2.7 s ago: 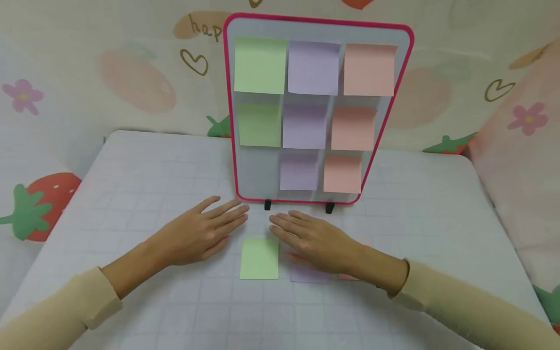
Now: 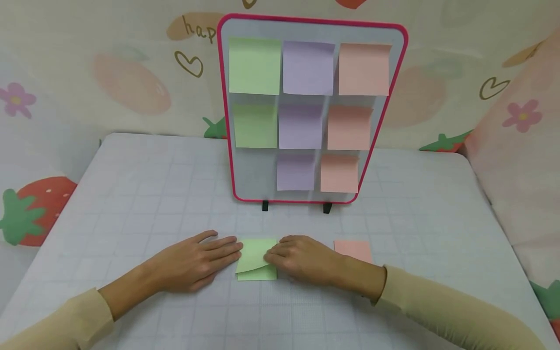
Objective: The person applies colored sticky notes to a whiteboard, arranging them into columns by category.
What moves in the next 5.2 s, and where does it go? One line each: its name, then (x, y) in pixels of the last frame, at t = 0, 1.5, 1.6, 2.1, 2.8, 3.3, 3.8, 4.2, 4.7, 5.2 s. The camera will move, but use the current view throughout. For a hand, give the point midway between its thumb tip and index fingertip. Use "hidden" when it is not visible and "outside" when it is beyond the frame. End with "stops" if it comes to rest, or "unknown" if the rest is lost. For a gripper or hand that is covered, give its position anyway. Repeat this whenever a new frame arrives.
light green sticky note: (256, 254) (257, 213) (256, 207) (254, 187) (254, 173) stops
left hand: (229, 257) (229, 254) (229, 253) (229, 255) (230, 254) (230, 253) (231, 252) (232, 252) (230, 224) (231, 183)
right hand: (271, 254) (267, 209) (267, 204) (266, 187) (266, 177) stops

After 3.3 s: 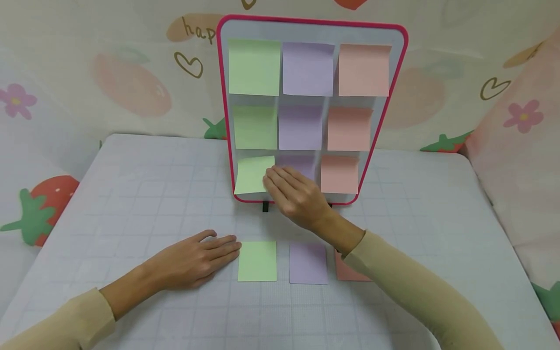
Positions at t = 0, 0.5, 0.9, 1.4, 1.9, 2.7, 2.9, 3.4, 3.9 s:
left hand: (230, 254) (231, 253) (232, 253) (230, 225) (231, 184) (231, 180) (231, 180) (232, 180) (241, 182)
right hand: (266, 177) (267, 178) (267, 179) (267, 179) (268, 179) (252, 187) (252, 183) (263, 180) (262, 179)

